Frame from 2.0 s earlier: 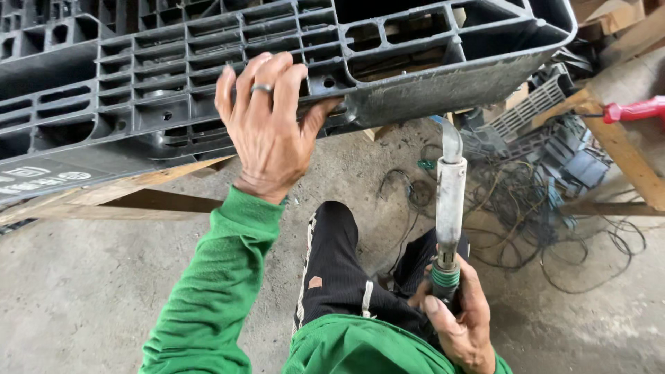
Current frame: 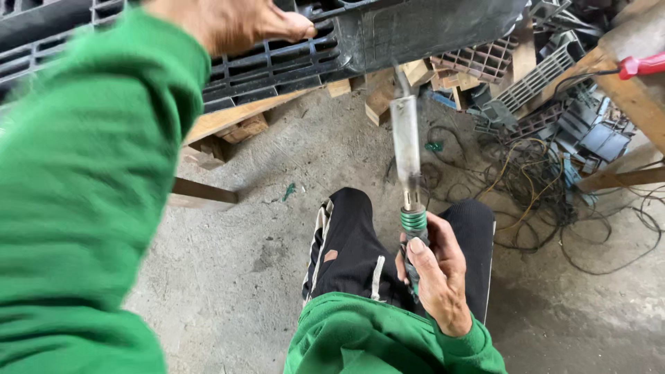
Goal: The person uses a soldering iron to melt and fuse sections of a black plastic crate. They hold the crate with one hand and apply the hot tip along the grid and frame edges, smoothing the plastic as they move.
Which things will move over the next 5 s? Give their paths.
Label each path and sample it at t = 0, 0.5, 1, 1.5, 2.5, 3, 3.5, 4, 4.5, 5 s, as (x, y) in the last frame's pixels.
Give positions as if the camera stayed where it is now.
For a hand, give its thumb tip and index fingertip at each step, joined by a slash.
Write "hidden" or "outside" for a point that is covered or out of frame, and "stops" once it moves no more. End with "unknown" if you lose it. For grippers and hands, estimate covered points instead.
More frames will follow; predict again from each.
soldering iron with green and black handle: (412, 187) (381, 172) (374, 155) (374, 150) (369, 145) (366, 146) (367, 151) (375, 141) (393, 159) (399, 164)
left hand: (303, 38)/(268, 10) (292, 30)/outside (292, 27)/outside (291, 30)/outside outside (326, 11)/outside (325, 10)/outside (314, 29)/(323, 5) (313, 32)/(324, 8) (309, 32)/(322, 7)
right hand: (414, 242)/(412, 216) (397, 222)/(373, 206) (399, 197)/(359, 195) (403, 194)/(359, 193) (399, 193)/(348, 190) (397, 196)/(348, 194) (396, 198)/(348, 192) (412, 194)/(361, 190) (427, 208)/(374, 208) (437, 213)/(381, 212)

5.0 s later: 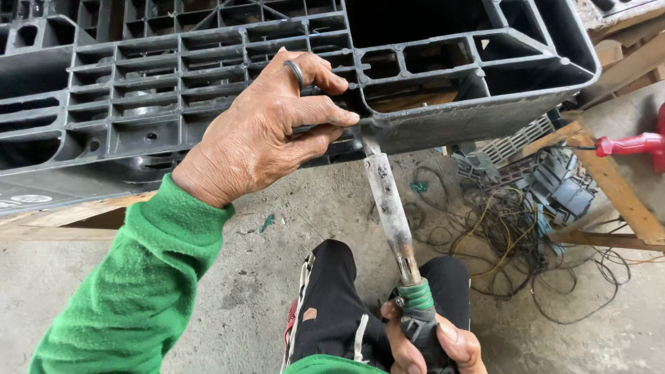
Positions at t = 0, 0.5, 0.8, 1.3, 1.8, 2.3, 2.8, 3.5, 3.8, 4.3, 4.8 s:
soldering iron with green and black handle: (407, 262) (409, 270) (411, 272) (419, 272) (425, 276) (424, 274) (419, 271) (410, 269) (449, 271) (455, 257) (452, 257)
small black plastic strip: hidden hidden hidden hidden hidden hidden hidden (305, 128) (308, 117) (321, 112) (320, 112)
left hand: (332, 142)/(351, 121) (331, 140)/(348, 121) (332, 141)/(348, 121) (330, 147)/(347, 123) (329, 143)/(343, 118) (335, 140)/(344, 119) (335, 141)/(347, 119) (336, 138)/(347, 116) (342, 127)/(344, 114) (343, 123)/(335, 115) (342, 122)/(334, 114)
right hand: (450, 331)/(386, 311) (452, 339)/(388, 315) (455, 341)/(389, 317) (467, 350)/(402, 320) (469, 349)/(399, 315) (465, 348)/(405, 317) (461, 345)/(402, 318) (451, 344)/(394, 316) (440, 343)/(458, 286) (452, 323)/(484, 271) (457, 328)/(484, 273)

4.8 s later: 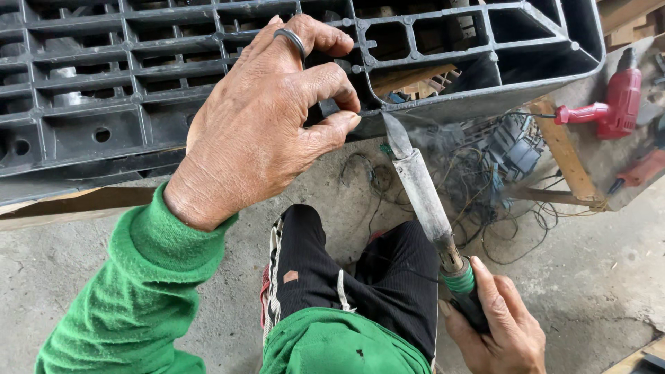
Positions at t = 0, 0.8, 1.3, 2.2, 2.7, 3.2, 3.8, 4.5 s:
soldering iron with green and black handle: (444, 242) (452, 240) (425, 241) (408, 250) (401, 237) (410, 218) (410, 219) (481, 180)
small black plastic strip: (326, 108) (326, 106) (324, 106) (317, 94) hidden hidden hidden hidden
left hand: (353, 121)/(343, 111) (348, 122)/(339, 105) (353, 122)/(345, 108) (350, 121)/(340, 88) (349, 80)/(345, 55) (331, 68)/(327, 30) (324, 66)/(329, 44) (326, 69)/(332, 46)
right hand: (447, 307)/(476, 259) (456, 312)/(488, 255) (432, 306)/(464, 254) (425, 326)/(394, 282) (429, 300)/(393, 268) (423, 279)/(400, 252) (430, 279)/(410, 263) (511, 220)/(524, 177)

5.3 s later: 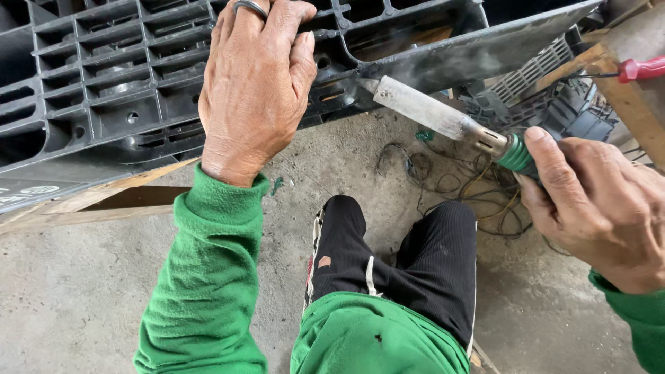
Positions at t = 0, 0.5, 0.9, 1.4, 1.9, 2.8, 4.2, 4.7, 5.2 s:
soldering iron with green and black handle: (482, 137) (502, 133) (503, 132) (516, 129) (518, 128) (528, 124) (422, 187) (425, 188) (407, 197)
left hand: (302, 39)/(305, 18) (304, 43)/(304, 16) (306, 43)/(303, 16) (306, 46)/(306, 15) (307, 45)/(305, 15) (318, 43)/(308, 18) (322, 40)/(309, 9) (321, 37)/(310, 9) (308, 36)/(301, 14)
right hand: (535, 176)/(535, 133) (558, 167)/(557, 128) (558, 165)/(557, 126) (571, 160)/(573, 121) (572, 159)/(576, 121) (573, 164)/(575, 116) (437, 244)/(438, 208) (436, 248)/(435, 210) (431, 251)/(425, 211)

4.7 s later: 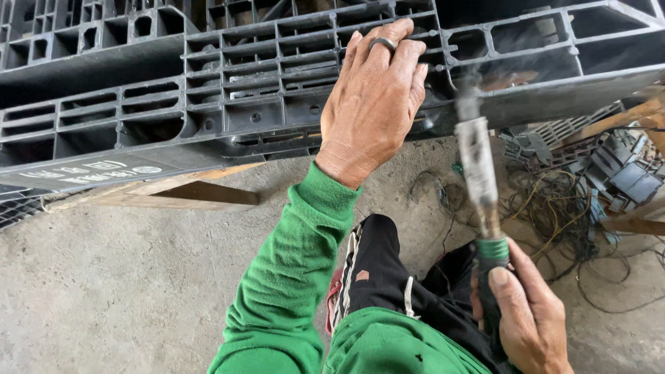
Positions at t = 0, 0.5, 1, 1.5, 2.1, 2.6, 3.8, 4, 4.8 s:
soldering iron with green and black handle: (488, 216) (473, 222) (505, 227) (526, 214) (516, 218) (520, 209) (487, 222) (487, 234) (433, 204)
left hand: (424, 70)/(418, 46) (416, 69)/(412, 49) (406, 53)/(403, 37) (401, 72)/(402, 44) (400, 71)/(404, 43) (406, 73)/(406, 44) (397, 62)/(410, 46) stops
right hand: (498, 275)/(495, 239) (495, 277)/(489, 238) (516, 293)/(523, 243) (554, 276)/(552, 234) (522, 282)/(547, 235) (524, 265)/(547, 240) (487, 287)/(514, 237) (477, 307)/(489, 249) (431, 246)/(436, 211)

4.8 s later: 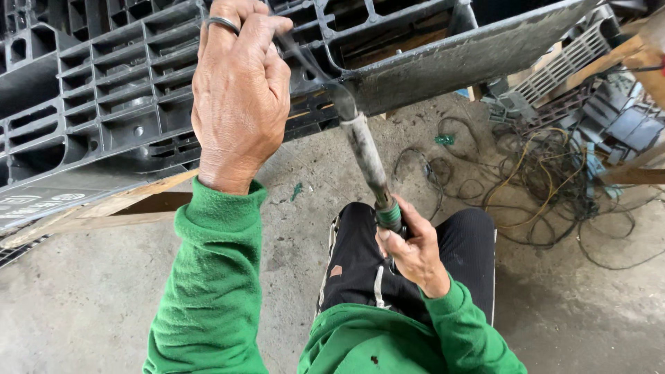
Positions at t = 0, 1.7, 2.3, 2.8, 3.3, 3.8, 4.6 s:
soldering iron with green and black handle: (380, 191) (390, 238) (396, 199) (448, 186) (525, 159) (411, 191) (514, 216)
small black plastic strip: hidden hidden (246, 53) (251, 54) (253, 55) (266, 57) hidden
right hand: (382, 235)/(386, 197) (401, 318)/(406, 244) (397, 268)/(409, 211) (485, 251)/(481, 197) (548, 236)/(557, 176) (428, 250)/(428, 200) (496, 293)/(506, 245)

